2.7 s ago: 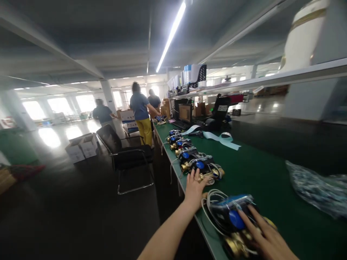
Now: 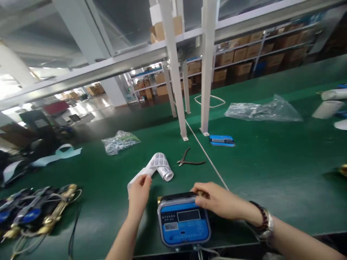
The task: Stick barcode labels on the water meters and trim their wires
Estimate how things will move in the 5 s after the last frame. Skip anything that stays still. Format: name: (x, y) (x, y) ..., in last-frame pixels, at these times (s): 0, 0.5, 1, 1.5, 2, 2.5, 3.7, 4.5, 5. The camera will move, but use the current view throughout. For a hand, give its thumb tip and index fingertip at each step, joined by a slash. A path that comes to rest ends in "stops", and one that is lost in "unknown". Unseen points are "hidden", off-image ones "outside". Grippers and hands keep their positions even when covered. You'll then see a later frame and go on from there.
blue-faced water meter with brass pipe and wires: (184, 222) (185, 218) (185, 218) (185, 218) (185, 218) (186, 218) (172, 214) (173, 205) (169, 208)
roll of silver barcode labels: (160, 166) (160, 170) (166, 170) (167, 173) (168, 176) (166, 172) stops
small barcode label: hidden hidden hidden hidden hidden (193, 180) (172, 214) (172, 192) (166, 194)
left hand: (151, 173)/(152, 176) (156, 163)/(157, 164) (165, 162)/(166, 165) (163, 162)/(164, 165) (162, 162)/(165, 165) (172, 217)/(168, 204) (158, 210)/(174, 210) (161, 214)/(175, 216) (160, 216)/(171, 220)
right hand: (189, 195)/(194, 196) (162, 160)/(157, 155) (169, 163)/(167, 162) (169, 166)/(166, 168) (172, 168)/(171, 172) (197, 174)/(195, 175) (173, 200)/(163, 188) (169, 187)/(163, 180) (177, 207)/(172, 207)

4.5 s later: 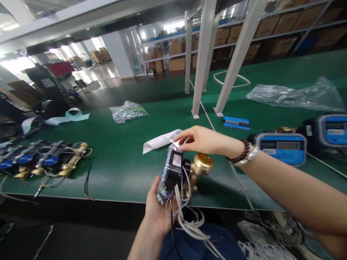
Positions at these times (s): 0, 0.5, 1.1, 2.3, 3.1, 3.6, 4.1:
left hand: (163, 177)/(177, 180) (163, 178)/(174, 182) (162, 182)/(174, 184) (162, 184)/(174, 187) (162, 184)/(174, 185) (162, 185)/(175, 186) (162, 182)/(176, 183)
right hand: (177, 154)/(171, 148) (183, 171)/(178, 170) (184, 174)/(184, 174) (184, 175)/(190, 175) (182, 174)/(190, 174) (183, 173)/(191, 174) (186, 176)/(192, 176)

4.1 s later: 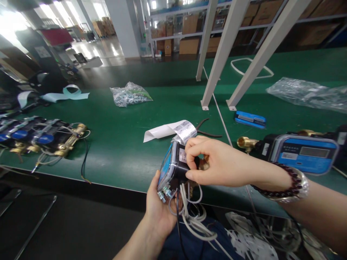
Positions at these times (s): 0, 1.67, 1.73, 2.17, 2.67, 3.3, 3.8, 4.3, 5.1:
blue-faced water meter with brass pipe and wires: (175, 166) hidden (169, 167) (174, 168) (173, 168) (172, 169) (174, 166) (175, 166) (199, 168)
right hand: (191, 174)/(199, 175) (183, 176)/(195, 173) (185, 176)/(194, 173) (188, 173)/(197, 175) (190, 174)/(195, 176) (189, 175)/(195, 177) (184, 154)/(194, 161) (259, 194)/(245, 184) (208, 138)/(206, 131)

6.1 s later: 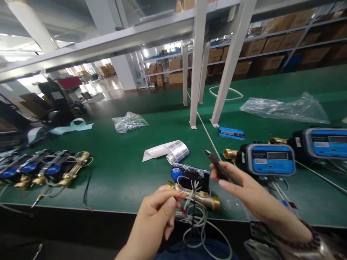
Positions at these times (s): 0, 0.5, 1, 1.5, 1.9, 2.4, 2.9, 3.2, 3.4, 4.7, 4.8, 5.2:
blue-faced water meter with brass pipe and wires: (191, 182) (191, 182) (191, 182) (191, 182) (191, 182) (187, 181) (180, 183) (153, 136) (125, 178) hidden hidden (82, 166)
blue-faced water meter with brass pipe and wires: (267, 160) (267, 160) (267, 160) (267, 160) (267, 160) (267, 160) (267, 160) hidden hidden (258, 158) (242, 160) (203, 169)
dark-handled wire cutters: (219, 168) (202, 204) (197, 205) (196, 206) (201, 208) (187, 172) (182, 174) (142, 183) (114, 190) (261, 151) (269, 149) (231, 160)
left hand: (178, 196)/(180, 199) (185, 193)/(188, 194) (183, 194)/(185, 194) (181, 198)/(188, 192) (180, 198)/(186, 199) outside/(199, 222) outside/(205, 258) (129, 187)/(125, 190) (121, 170)/(119, 171) unknown
right hand: (215, 179)/(207, 169) (201, 217)/(193, 192) (196, 221)/(189, 192) (196, 222)/(190, 194) (201, 215)/(193, 195) (196, 180)/(188, 165) (189, 176)/(190, 174) unknown

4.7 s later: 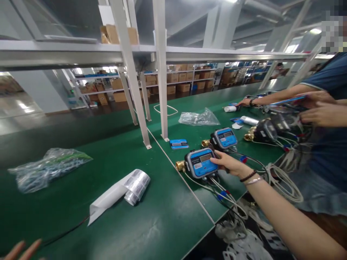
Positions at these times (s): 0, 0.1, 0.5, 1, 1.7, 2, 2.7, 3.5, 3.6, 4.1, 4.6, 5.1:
blue-faced water meter with brass pipe and wires: (202, 164) (194, 171) (168, 198) stops
roll of silver barcode labels: (137, 186) (137, 186) (137, 186) (137, 186) (137, 186) (137, 186) (137, 186) (137, 186) (137, 186) (137, 176) (140, 177) (143, 177)
dark-handled wire cutters: (203, 163) (206, 158) (188, 182) (205, 187) outside outside outside (195, 215) (192, 167) (188, 167) stops
right hand: (207, 158)/(203, 153) (201, 168)/(196, 159) (177, 192)/(173, 180) (187, 195)/(186, 185) outside outside/(158, 247) outside/(150, 240) (193, 218)/(187, 207) (190, 171)/(188, 165) (140, 164)/(135, 161) (143, 165)/(141, 164) (147, 166)/(144, 165)

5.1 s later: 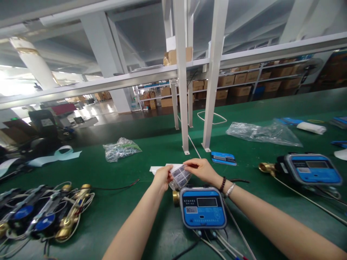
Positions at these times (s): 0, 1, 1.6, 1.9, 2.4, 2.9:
blue-faced water meter with brass pipe and wires: (203, 208) (188, 226) (181, 230) (182, 232) (182, 234) (183, 237)
small barcode label: hidden (216, 177) (186, 231) (187, 231) (188, 236) (195, 240)
left hand: (170, 164)/(172, 167) (171, 226)/(184, 230) (169, 231)/(186, 240) (170, 228)/(185, 237) (170, 232)/(186, 236) (170, 232)/(186, 236)
right hand: (185, 169)/(182, 167) (224, 193)/(219, 182) (185, 217)/(170, 192) (185, 214)/(170, 192) (191, 219)/(171, 196) (192, 221)/(178, 196)

